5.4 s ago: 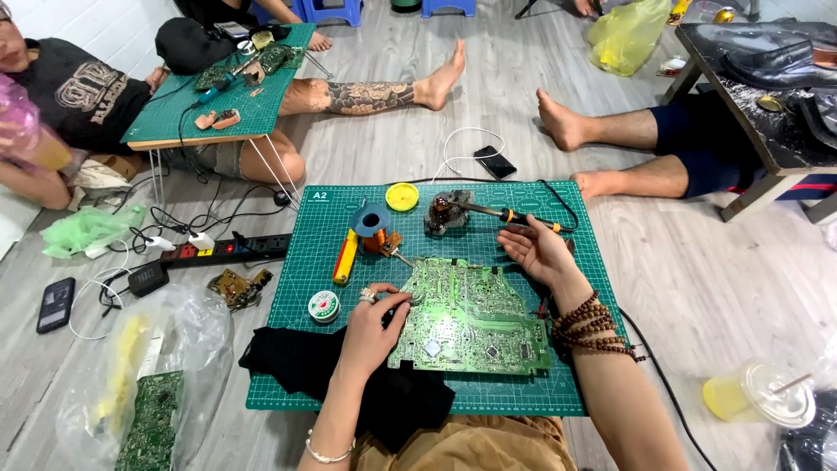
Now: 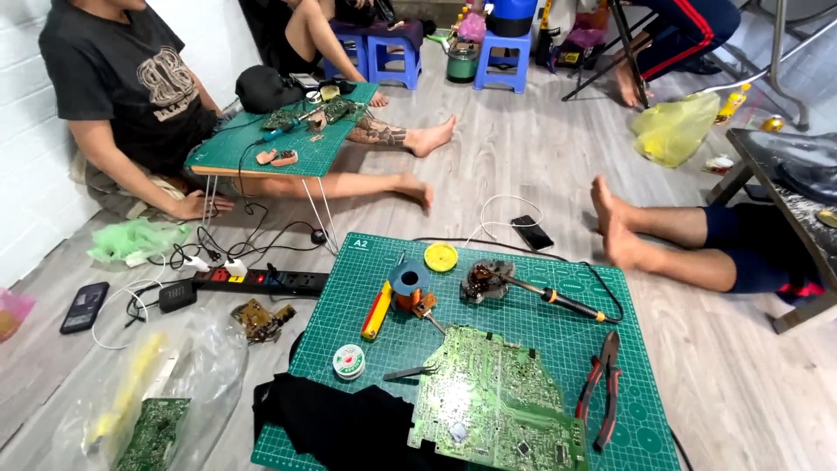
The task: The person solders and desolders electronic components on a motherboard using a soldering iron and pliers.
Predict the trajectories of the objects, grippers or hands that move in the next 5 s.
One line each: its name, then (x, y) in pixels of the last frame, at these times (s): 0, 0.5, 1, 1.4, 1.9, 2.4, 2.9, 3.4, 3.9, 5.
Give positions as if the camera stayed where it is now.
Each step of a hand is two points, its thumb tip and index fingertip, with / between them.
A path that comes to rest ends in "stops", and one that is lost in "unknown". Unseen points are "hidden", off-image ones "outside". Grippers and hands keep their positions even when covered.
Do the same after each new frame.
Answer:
large green and brown motherboard: (494, 400) (494, 400) (494, 400) (487, 382) (506, 386) (505, 397) (501, 455) (488, 448) (492, 441) (475, 435)

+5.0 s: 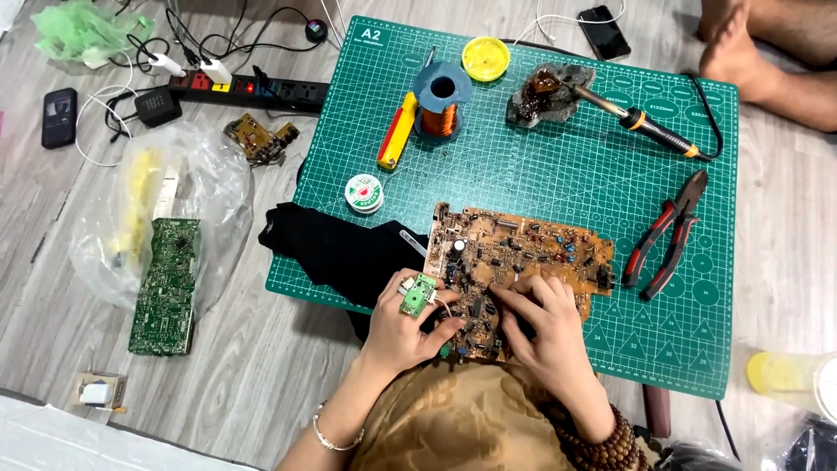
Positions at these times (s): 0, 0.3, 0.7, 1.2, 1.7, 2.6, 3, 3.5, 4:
left hand: (466, 320)/(459, 297) (468, 319)/(459, 296) (469, 319)/(459, 295) (470, 318)/(460, 294) (470, 318)/(459, 295) (482, 338)/(483, 288) (480, 335)/(481, 288) (479, 335)/(477, 280) (473, 326)/(471, 276)
right hand: (505, 314)/(493, 287) (505, 314)/(494, 287) (508, 315)/(496, 287) (502, 307)/(498, 284) (494, 303)/(495, 287) (491, 295)/(498, 296) (486, 296)/(493, 295) (485, 289)/(494, 290) (484, 286)/(490, 289)

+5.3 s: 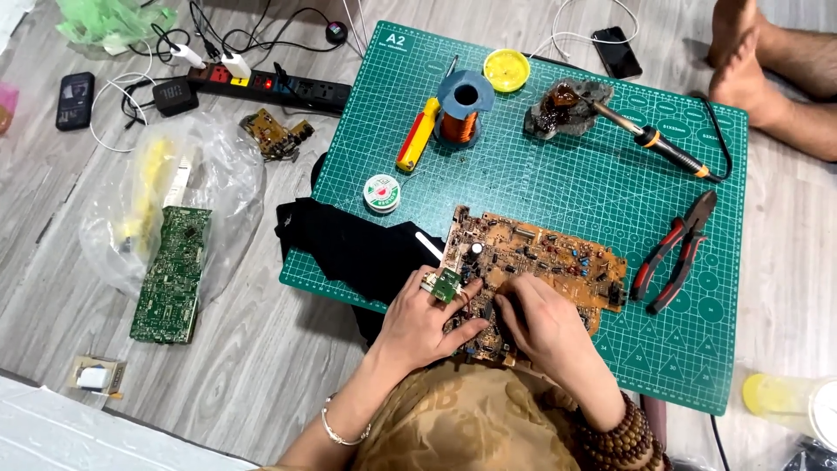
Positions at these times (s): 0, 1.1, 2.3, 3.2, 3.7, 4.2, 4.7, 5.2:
large green and brown motherboard: (526, 284) (522, 287) (523, 287) (541, 289) (603, 293) (632, 310) (589, 289) (553, 279)
left hand: (489, 325)/(487, 283) (488, 324)/(484, 287) (484, 321)/(481, 286) (463, 369)/(476, 326) (508, 349)/(519, 310) (575, 311)/(593, 266) (609, 450)/(588, 290) (558, 386)/(557, 283)
right hand: (502, 298)/(505, 298) (497, 303)/(500, 298) (495, 306)/(500, 300) (546, 314)/(545, 304) (590, 416)/(594, 399) unknown

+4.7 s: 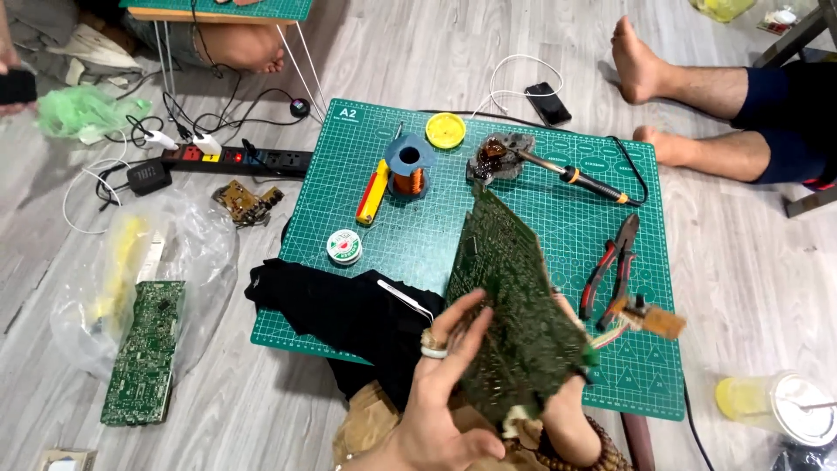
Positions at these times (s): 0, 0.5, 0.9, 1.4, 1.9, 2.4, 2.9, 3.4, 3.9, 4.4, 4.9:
large green and brown motherboard: (510, 311) (478, 306) (475, 305) (475, 296) (469, 293) (463, 292) (464, 288) (459, 285) stops
left hand: (511, 445)/(499, 311) (486, 401)/(476, 309) (474, 389)/(472, 313) (467, 378)/(466, 317) (462, 372)/(463, 323) (456, 369)/(461, 319) (449, 360)/(456, 319) (441, 354)/(442, 321) (439, 356)/(440, 318) (446, 359)/(445, 318) (444, 352)/(443, 314)
right hand: (508, 372)/(519, 338) (484, 333)/(487, 306) (481, 317)/(486, 299) (478, 311)/(483, 302) (475, 307)/(479, 301) (470, 303)/(476, 299) (473, 297)/(480, 304) (472, 295)/(473, 303) (469, 293)/(469, 303) (473, 295)/(475, 305) (485, 295)/(486, 298)

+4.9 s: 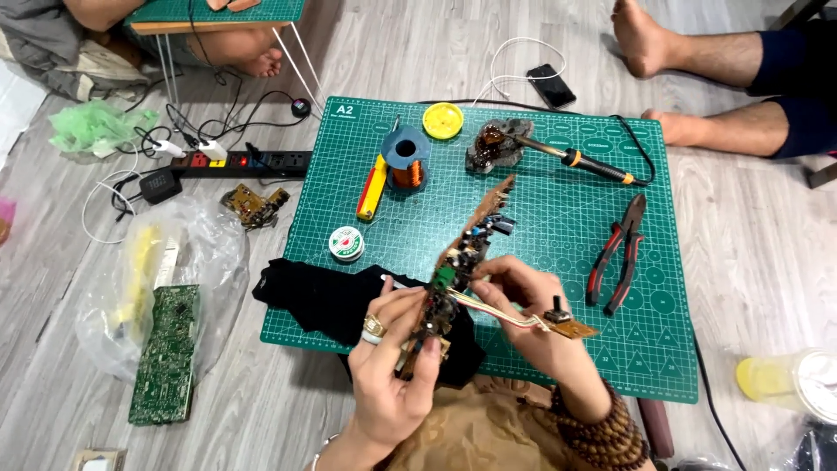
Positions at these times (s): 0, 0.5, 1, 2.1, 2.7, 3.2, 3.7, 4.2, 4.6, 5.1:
large green and brown motherboard: (452, 272) (468, 254) (484, 254) (513, 260) (507, 273) (507, 268) (509, 260) (506, 279) (499, 310) (493, 305)
red and black pliers: (620, 250) (629, 250) (632, 313) (642, 302) stops
left hand: (436, 343)/(434, 305) (444, 294)/(450, 268) (458, 280)/(470, 258) (483, 282)/(495, 256) (486, 298)/(501, 274) (488, 292)/(501, 271) (483, 289)/(499, 264) (489, 317)/(510, 296) (492, 344)/(509, 327) (472, 338)/(486, 321)
right hand: (481, 284)/(482, 287) (608, 274)/(632, 281) (666, 329)/(653, 345) (547, 315)/(561, 283) (511, 280)/(523, 262) (507, 279)/(518, 270) (506, 291)/(513, 271) (607, 320)/(611, 311) (585, 351)/(578, 325) (656, 235)/(607, 233)

